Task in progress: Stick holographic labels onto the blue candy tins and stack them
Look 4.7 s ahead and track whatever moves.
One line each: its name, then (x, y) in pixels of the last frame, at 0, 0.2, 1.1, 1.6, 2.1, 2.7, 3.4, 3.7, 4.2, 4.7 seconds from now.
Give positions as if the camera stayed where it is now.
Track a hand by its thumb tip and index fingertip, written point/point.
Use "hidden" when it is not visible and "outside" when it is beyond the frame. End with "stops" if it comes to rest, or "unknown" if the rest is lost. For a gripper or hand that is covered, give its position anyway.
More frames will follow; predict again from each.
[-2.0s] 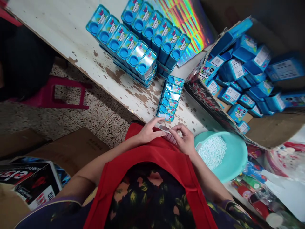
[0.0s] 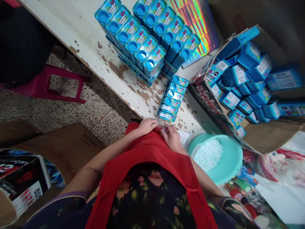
holographic label sheet: (173, 134) (173, 132) (166, 133) (166, 133) (166, 133) (171, 132) (166, 131) (166, 131) (166, 131) (170, 130)
holographic label strip: hidden hidden (167, 121) (170, 100) stops
holographic label strip: hidden hidden hidden hidden hidden hidden (168, 108) (172, 93) (174, 94) (174, 94)
left hand: (158, 124)/(156, 127) (158, 123)/(156, 127) (164, 121)/(163, 123) (164, 98)/(166, 96) (156, 120)/(155, 120) (155, 122)/(155, 124) (164, 109)/(165, 110) (166, 90)/(169, 88) (155, 115)/(155, 115) (152, 121)/(152, 123)
right hand: (163, 130)/(163, 125) (161, 131)/(160, 124) (170, 120)/(171, 122) (174, 101)/(177, 103) (176, 119)/(177, 118) (158, 132)/(157, 131) (173, 108)/(174, 110) (177, 94)/(179, 97) (168, 118)/(168, 116) (156, 131)/(152, 126)

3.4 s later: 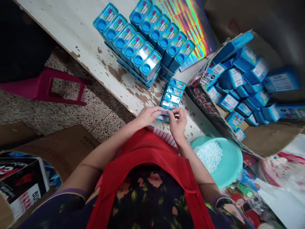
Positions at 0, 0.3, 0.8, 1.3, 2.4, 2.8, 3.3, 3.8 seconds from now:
holographic label strip: (164, 111) (169, 96) (171, 98) stops
left hand: (161, 112)/(162, 113) (163, 94)/(167, 92) (153, 118)/(153, 118) (150, 123)/(151, 126) (166, 86)/(170, 85) (160, 96)/(161, 93) (149, 123)/(150, 124) (148, 122)/(150, 122)
right hand: (171, 111)/(172, 113) (175, 97)/(176, 100) (166, 121)/(166, 119) (154, 134)/(151, 128) (177, 91)/(179, 93) (184, 92)/(187, 93) (151, 130)/(150, 122) (150, 130)/(150, 132)

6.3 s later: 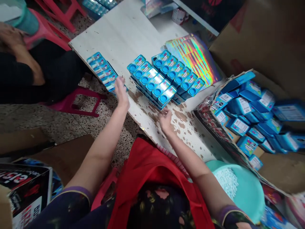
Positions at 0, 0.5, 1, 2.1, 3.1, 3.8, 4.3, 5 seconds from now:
tray of six blue candy tins: (105, 73) (37, 54) stops
tray of six blue candy tins: (152, 83) (170, 107) (187, 129) stops
holographic label sheet: (171, 157) (171, 157) (171, 157) (141, 150) (141, 164) (148, 170) (146, 174) (156, 164)

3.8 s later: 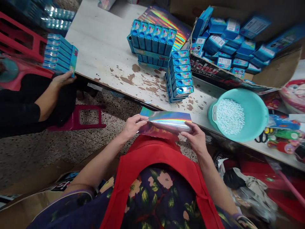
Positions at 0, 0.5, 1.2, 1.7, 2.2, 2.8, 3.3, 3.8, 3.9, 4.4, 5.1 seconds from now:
tray of six blue candy tins: (180, 75) (180, 75) (180, 75) (180, 75) (180, 75) hidden hidden (173, 58) (173, 57) stops
holographic label sheet: (165, 122) (165, 125) (170, 120) (174, 113) (180, 110) (179, 110) (178, 108) (178, 108) (178, 108) (177, 112) (176, 112)
left hand: (147, 122)/(149, 119) (152, 121)/(152, 124) (163, 119)/(164, 116) (161, 108)/(160, 110) (175, 106)/(175, 104) (166, 97)/(166, 99) unknown
right hand: (181, 130)/(185, 124) (173, 125)/(174, 119) (182, 122)/(178, 121) (191, 110)/(189, 111) (191, 107)/(190, 110) unknown

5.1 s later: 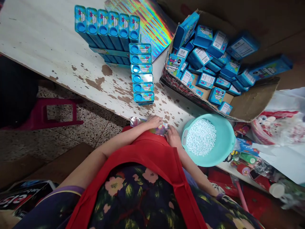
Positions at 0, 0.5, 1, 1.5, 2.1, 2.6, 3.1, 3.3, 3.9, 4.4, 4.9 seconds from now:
holographic label strip: hidden (166, 130) (153, 117) (142, 97) (145, 98) stops
holographic label strip: hidden hidden hidden hidden hidden hidden (159, 119) (139, 95) (140, 87) stops
left hand: (162, 122)/(160, 125) (166, 119)/(169, 120) (146, 116)/(147, 115) (134, 97)/(136, 95) (157, 124)/(157, 123) (159, 122)/(157, 124) (158, 120)/(158, 125) (137, 100)/(139, 97) (133, 95)/(133, 97) (159, 122)/(157, 125) (159, 121)/(158, 123)
right hand: (166, 134)/(165, 130) (170, 129)/(173, 132) (158, 116)/(160, 119) (146, 94)/(153, 93) (167, 123)/(165, 120) (163, 132)/(163, 131) (163, 115)/(166, 117) (147, 96)/(150, 98) (158, 89)/(163, 88) (162, 128)/(161, 122) (162, 129)/(163, 130)

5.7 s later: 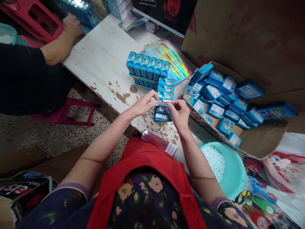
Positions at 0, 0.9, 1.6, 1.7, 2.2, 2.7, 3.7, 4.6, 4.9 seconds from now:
holographic label strip: hidden hidden hidden hidden (175, 141) (174, 128) (165, 95) stops
holographic label strip: hidden hidden hidden hidden hidden hidden hidden (165, 142) (173, 136)
left hand: (157, 102)/(158, 101) (149, 106)/(150, 108) (163, 136)/(162, 138) (163, 136)/(161, 139) (171, 140)/(170, 141) (172, 127)/(171, 127) unknown
right hand: (168, 102)/(169, 104) (179, 118)/(179, 117) (167, 148)/(166, 145) (168, 148)/(167, 146) (178, 143)/(181, 145) (177, 127)/(180, 130) (179, 97)/(179, 97) (166, 142)/(166, 145) (175, 134)/(177, 136)

